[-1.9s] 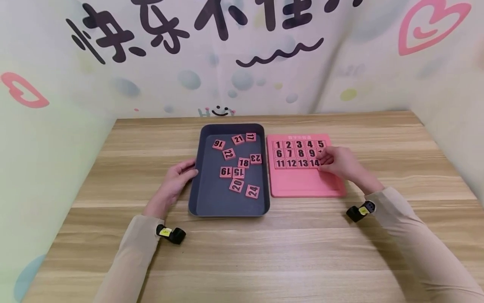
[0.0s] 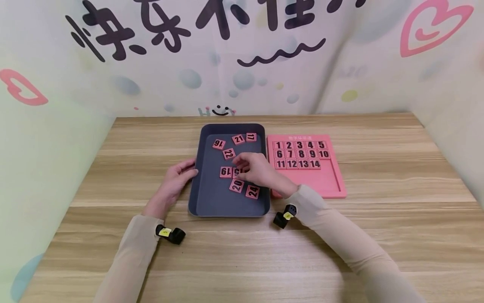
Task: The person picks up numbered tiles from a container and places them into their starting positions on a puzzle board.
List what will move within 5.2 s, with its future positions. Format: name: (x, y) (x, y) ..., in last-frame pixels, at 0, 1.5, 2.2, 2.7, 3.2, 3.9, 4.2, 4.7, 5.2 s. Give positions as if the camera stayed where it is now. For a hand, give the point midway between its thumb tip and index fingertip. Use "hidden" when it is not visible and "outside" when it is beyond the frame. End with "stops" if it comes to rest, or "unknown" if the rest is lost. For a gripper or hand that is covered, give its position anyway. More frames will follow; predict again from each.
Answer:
pink number 15 tile: (238, 173) (237, 181) (235, 182) (238, 177) (271, 165) (327, 164) stops
right hand: (234, 170) (237, 182) (234, 182) (239, 177) (273, 167) (328, 167) (328, 166) (326, 167) (294, 158)

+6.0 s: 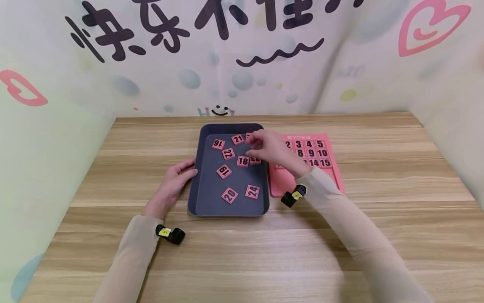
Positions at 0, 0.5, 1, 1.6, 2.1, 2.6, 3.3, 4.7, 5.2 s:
pink number 16 tile: (219, 144) (219, 144) (217, 144) (218, 144) (226, 138) (262, 143) (288, 174) (287, 180) (281, 173)
right hand: (245, 149) (222, 139) (214, 140) (216, 143) (225, 139) (261, 144) (288, 176) (291, 184) (286, 180)

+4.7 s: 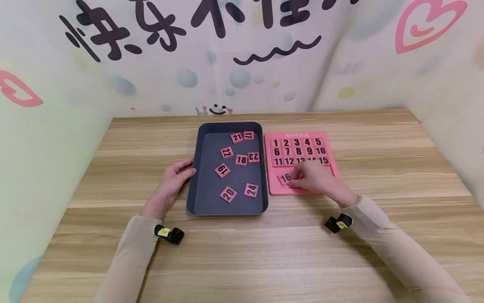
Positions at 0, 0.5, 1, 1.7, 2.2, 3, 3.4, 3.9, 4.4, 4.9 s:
pink number 17 tile: (249, 136) (249, 136) (249, 136) (249, 136) (247, 137) (244, 143) (242, 145) (241, 147) (264, 151) (293, 173)
right hand: (290, 183) (284, 178) (283, 178) (250, 136) (242, 135) (239, 142) (240, 144) (240, 147) (264, 152) (293, 174)

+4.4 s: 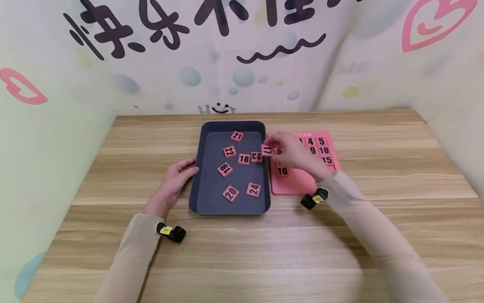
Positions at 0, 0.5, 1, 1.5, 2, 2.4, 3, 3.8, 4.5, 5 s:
pink number 17 tile: (267, 151) (296, 173) (299, 179) (298, 177) (295, 173) stops
right hand: (267, 151) (296, 174) (301, 179) (297, 179) (296, 175) (296, 174) (294, 171) (253, 157) (240, 158) (240, 159)

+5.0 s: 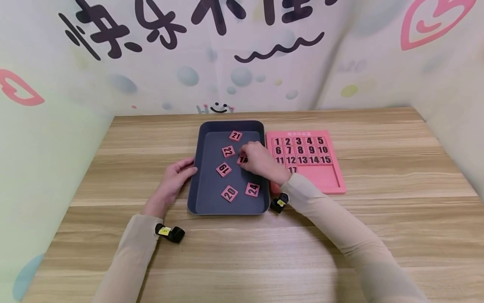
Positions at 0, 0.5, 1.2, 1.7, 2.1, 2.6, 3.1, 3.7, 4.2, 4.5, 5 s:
pink number 18 tile: (243, 160) (244, 158) (276, 157) (302, 168) (308, 173) (306, 170) (305, 169) (304, 170) hidden hidden hidden
right hand: (239, 159) (238, 159) (271, 159) (298, 168) (303, 175) (304, 174) (307, 173) (307, 172) (275, 158) (250, 154) (225, 154)

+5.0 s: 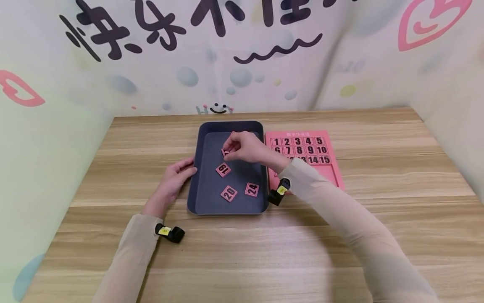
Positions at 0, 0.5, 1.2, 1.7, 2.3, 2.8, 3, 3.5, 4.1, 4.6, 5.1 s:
pink number 19 tile: (223, 169) (223, 169) (223, 169) (221, 167) (241, 154) (286, 158) (304, 162) (321, 174) (318, 172) (315, 170) hidden
right hand: (224, 155) (222, 163) (224, 169) (222, 167) (244, 156) (288, 161) (304, 167) (321, 177) (319, 177) (318, 174) (261, 167)

